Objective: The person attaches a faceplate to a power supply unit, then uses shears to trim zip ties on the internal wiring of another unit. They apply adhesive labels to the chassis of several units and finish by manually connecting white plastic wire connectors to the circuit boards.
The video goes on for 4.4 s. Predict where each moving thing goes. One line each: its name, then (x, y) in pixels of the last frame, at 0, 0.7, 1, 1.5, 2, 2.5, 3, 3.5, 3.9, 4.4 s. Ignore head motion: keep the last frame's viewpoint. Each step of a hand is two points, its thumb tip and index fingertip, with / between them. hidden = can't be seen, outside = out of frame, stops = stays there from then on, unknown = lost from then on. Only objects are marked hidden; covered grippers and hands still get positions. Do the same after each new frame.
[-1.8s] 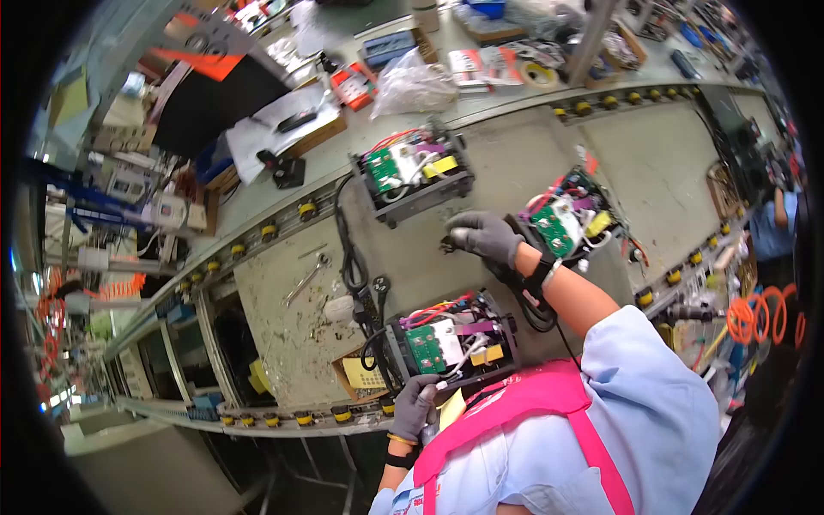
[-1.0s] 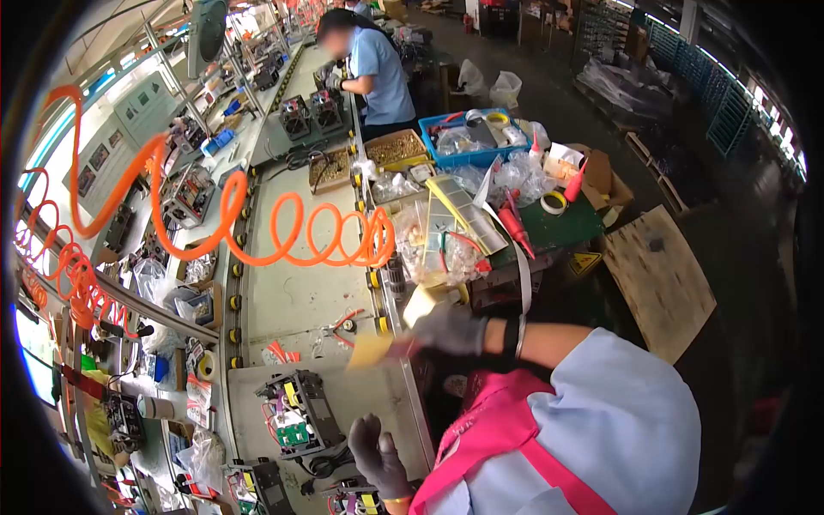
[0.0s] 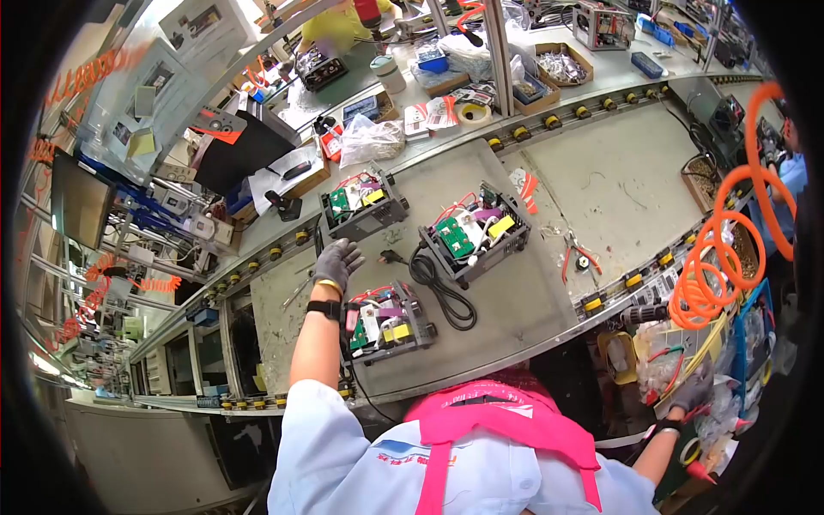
open power supply unit with green circuit board: (362, 205) (365, 205) (367, 207) (390, 232) stops
left hand: (344, 241)/(347, 239) (381, 212)/(370, 201) (378, 225)/(364, 200) (395, 258)/(387, 238) (502, 353)/(504, 336) (525, 380)/(528, 363) (529, 376)/(535, 365) (594, 354)/(599, 365) (582, 336)/(578, 350) (520, 338)/(528, 330)
right hand: (700, 369)/(707, 360) (654, 380)/(659, 373) (664, 349)/(666, 339) (657, 334)/(659, 321) (673, 309)/(672, 307) (669, 318)/(670, 311) (672, 321)/(674, 318) (578, 380)/(586, 363) (676, 329)/(680, 316) (676, 323)/(684, 316)

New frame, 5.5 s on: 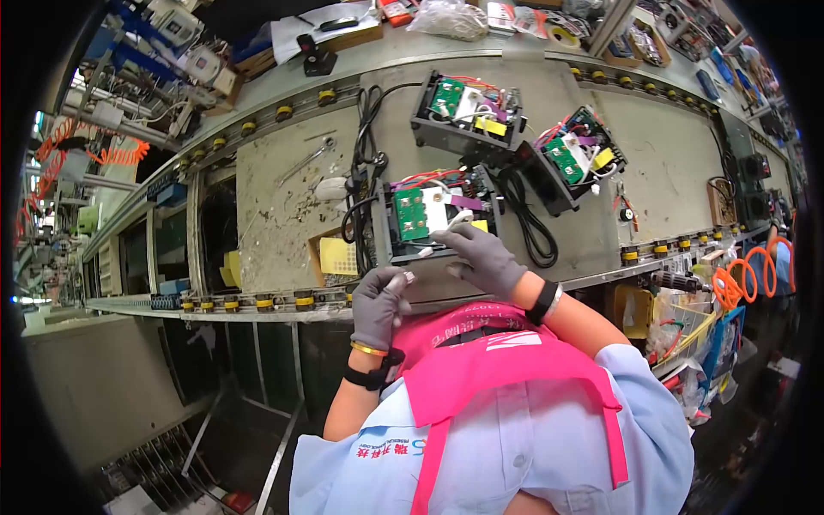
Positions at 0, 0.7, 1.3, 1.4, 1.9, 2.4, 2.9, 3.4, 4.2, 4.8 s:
small white plastic wire connectors: (407, 277) (410, 246) (408, 250) (406, 250) (405, 254) (412, 253) (415, 256) hidden hidden hidden
left hand: (403, 275)/(407, 277) (409, 246)/(411, 242) (410, 255)/(407, 242) (408, 257)/(404, 243) (406, 261)/(402, 246) (406, 260)/(403, 247) (405, 259)/(406, 247) (416, 262)/(414, 247) (408, 250)/(409, 246) (413, 242)/(419, 229)
right hand: (453, 263)/(443, 243) (431, 251)/(426, 240) (430, 253)/(426, 243) (431, 257)/(425, 246) (429, 257)/(429, 247) (429, 258)/(426, 250) (429, 261)/(427, 252) (429, 266)/(428, 255) (445, 246)/(440, 226) (455, 268)/(449, 251)

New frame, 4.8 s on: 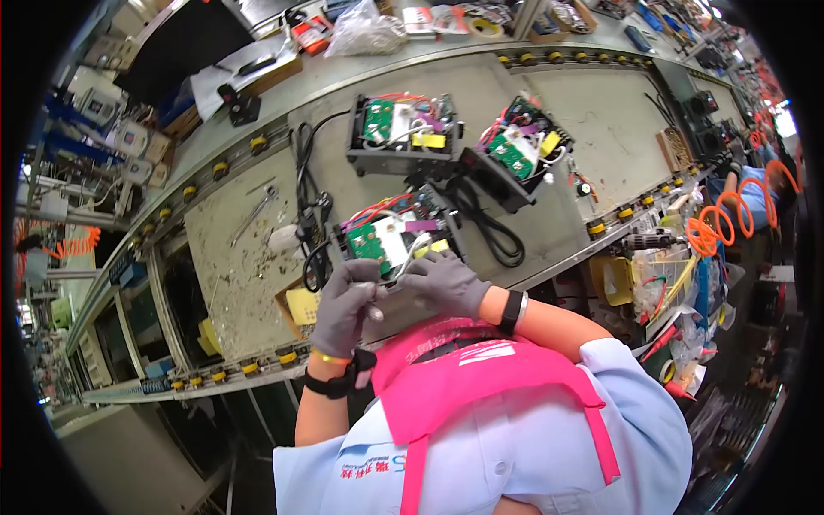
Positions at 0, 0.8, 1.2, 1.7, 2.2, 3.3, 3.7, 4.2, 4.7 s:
open power supply unit with green circuit board: (519, 151) (534, 182) stops
left hand: (376, 286)/(379, 270) (516, 207)/(526, 216) (524, 215)/(522, 231) (532, 230)/(525, 213) (533, 223)/(526, 213) (528, 210)/(528, 223) (525, 210)/(528, 223) (528, 213)/(532, 224) (524, 207)/(527, 221)
right hand: (425, 296)/(415, 281) (538, 216)/(539, 208) (540, 224)/(543, 215) (537, 225)/(540, 215) (535, 226)/(538, 216) (534, 223)/(526, 197) (534, 225)/(524, 201) (536, 235)/(529, 205) (540, 224)/(525, 204)

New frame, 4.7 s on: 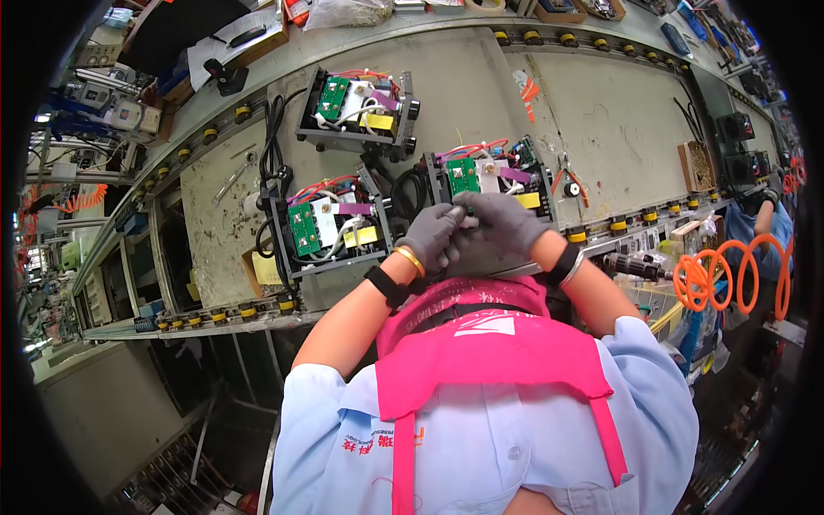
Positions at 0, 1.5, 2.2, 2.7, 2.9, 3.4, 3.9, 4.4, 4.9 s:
open power supply unit with green circuit board: (358, 112) (358, 112) (358, 112) (358, 112) (358, 112) (357, 103) (362, 105) (374, 115) (376, 112)
small white plastic wire connectors: hidden (291, 121) (310, 115) (317, 120) (319, 123) hidden hidden hidden hidden
left hand: (459, 205)/(465, 221) (290, 115)/(297, 106) (303, 119)/(307, 106) (310, 119)/(315, 111) (314, 122)/(319, 114) (307, 127)/(315, 108) (316, 138)/(321, 127) (348, 146)/(353, 138) (356, 147)/(365, 130)
right hand: (479, 226)/(461, 201) (325, 116)/(324, 107) (323, 120)/(318, 108) (325, 128)/(319, 90) (327, 130)/(319, 96) (362, 123)/(360, 98) (368, 128)/(368, 101) (395, 122)/(385, 98) (397, 134)/(382, 126)

